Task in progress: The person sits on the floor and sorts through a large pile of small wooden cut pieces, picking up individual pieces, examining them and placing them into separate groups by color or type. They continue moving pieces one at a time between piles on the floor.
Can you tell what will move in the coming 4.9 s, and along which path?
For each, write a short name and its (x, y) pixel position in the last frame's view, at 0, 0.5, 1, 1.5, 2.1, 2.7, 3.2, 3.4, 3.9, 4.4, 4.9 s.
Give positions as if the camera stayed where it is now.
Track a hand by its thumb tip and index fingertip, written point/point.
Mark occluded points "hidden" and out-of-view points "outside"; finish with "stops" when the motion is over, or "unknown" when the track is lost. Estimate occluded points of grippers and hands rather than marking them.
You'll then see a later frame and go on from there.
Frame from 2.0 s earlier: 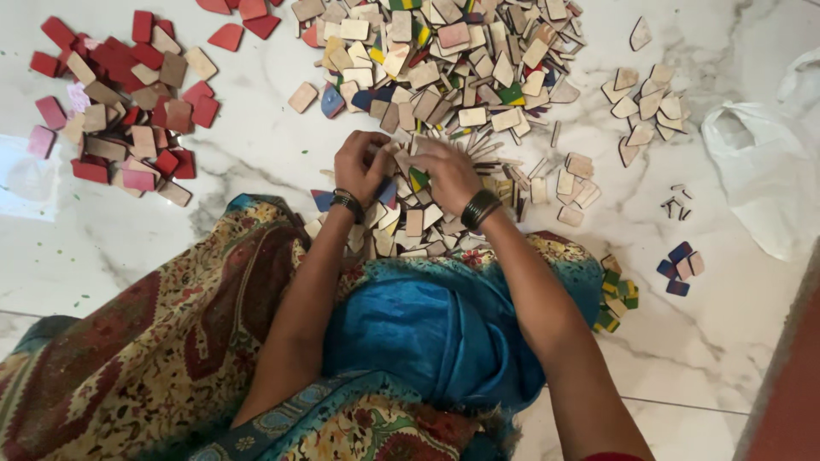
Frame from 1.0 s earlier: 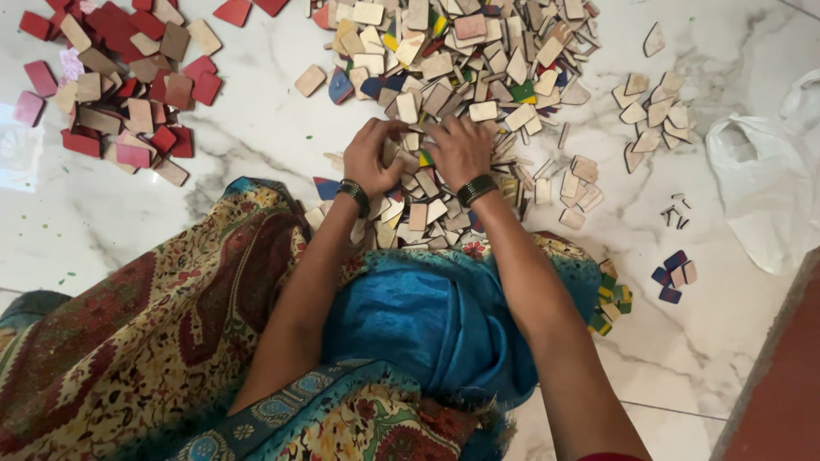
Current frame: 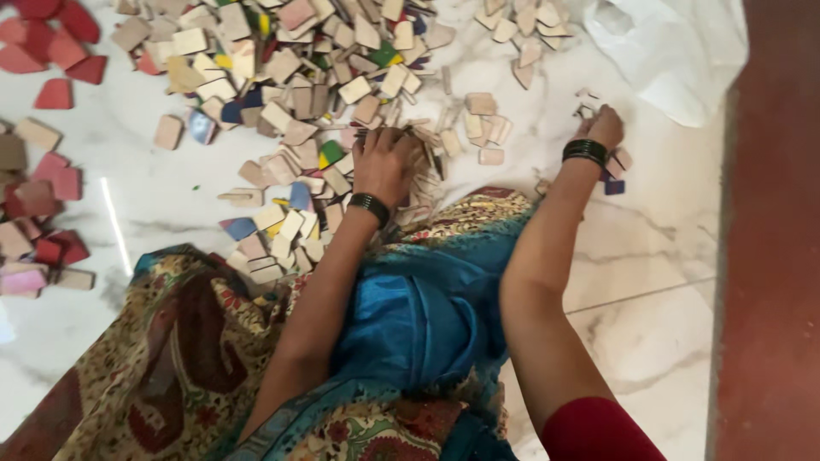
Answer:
green tile with yellow stripes: (326, 160) (326, 160) (367, 161) (366, 159) stops
blue pointed wooden tile: (238, 228) (238, 228) (238, 228) (238, 228) (205, 206) stops
thin wooden sliver: hidden hidden hidden hidden hidden hidden (346, 166) (383, 100) (591, 122) (573, 111) (573, 111)
left hand: (414, 170)/(413, 141) (331, 157)/(327, 144) (355, 172)/(347, 135) (330, 188)/(301, 138) (282, 157)/(274, 132) (292, 203)/(275, 135) (266, 155)/(266, 130) (273, 156)/(265, 136) (321, 174)/(300, 135) (303, 150)/(305, 134) (273, 146)/(277, 119)
right hand: (607, 98)/(622, 98) (434, 62)/(435, 46) (393, 107)/(384, 100) (358, 160)/(349, 155) (340, 180)/(314, 173) (363, 136)/(353, 139) (352, 168)/(355, 162) (379, 104)/(382, 97) (624, 114)/(616, 111) (476, 62)/(480, 30) (324, 196)/(309, 168)

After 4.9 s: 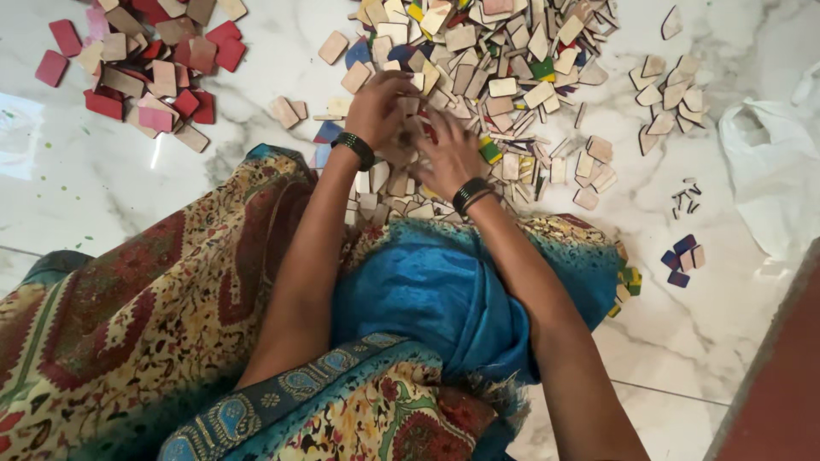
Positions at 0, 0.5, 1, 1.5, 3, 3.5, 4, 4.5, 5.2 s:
green and yellow pointed tile: hidden hidden hidden (378, 163) (378, 163) (378, 163) (368, 166) (390, 143) (390, 143)
left hand: (397, 107)/(414, 86) (392, 161)/(425, 107) (386, 127)/(398, 97) (377, 106)/(391, 87) (382, 101)/(394, 82) (383, 104)/(395, 84) (384, 100)/(396, 80) (384, 109)/(398, 91) (393, 126)/(402, 126)
right hand: (415, 172)/(415, 142) (445, 143)/(437, 130) (446, 132)/(454, 122) (415, 184)/(421, 166) (440, 141)/(437, 137) (454, 133)/(450, 130) (382, 209)/(368, 187) (490, 141)/(490, 131) (499, 148)/(501, 142)

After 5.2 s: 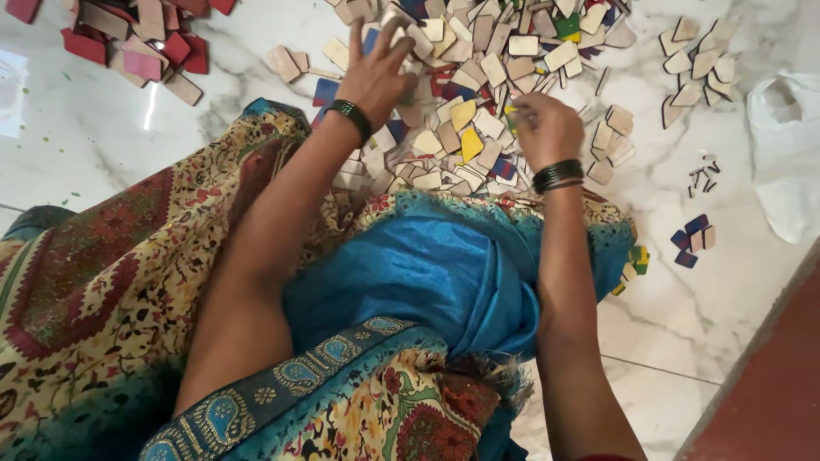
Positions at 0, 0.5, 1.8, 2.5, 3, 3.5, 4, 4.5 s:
green tile with yellow stripes: (512, 118) (512, 118) (512, 118) (512, 118) (459, 135) (498, 108) (498, 108) hidden
yellow wooden tile: (470, 143) (442, 131) hidden hidden hidden (463, 138) hidden hidden
left hand: (399, 86)/(409, 87) (471, 190)/(490, 177) (459, 135)/(468, 133) (435, 108)/(449, 98) (432, 105)/(435, 99) (454, 126)/(460, 127) (456, 141)/(459, 131) (486, 132)/(496, 130)
right hand: (512, 115)/(515, 108) (489, 115)/(489, 91) (535, 111)/(533, 98) (490, 140)/(501, 135) (502, 106)/(504, 79) (551, 101)/(547, 89) (563, 90)/(559, 74) (537, 97)/(533, 77)

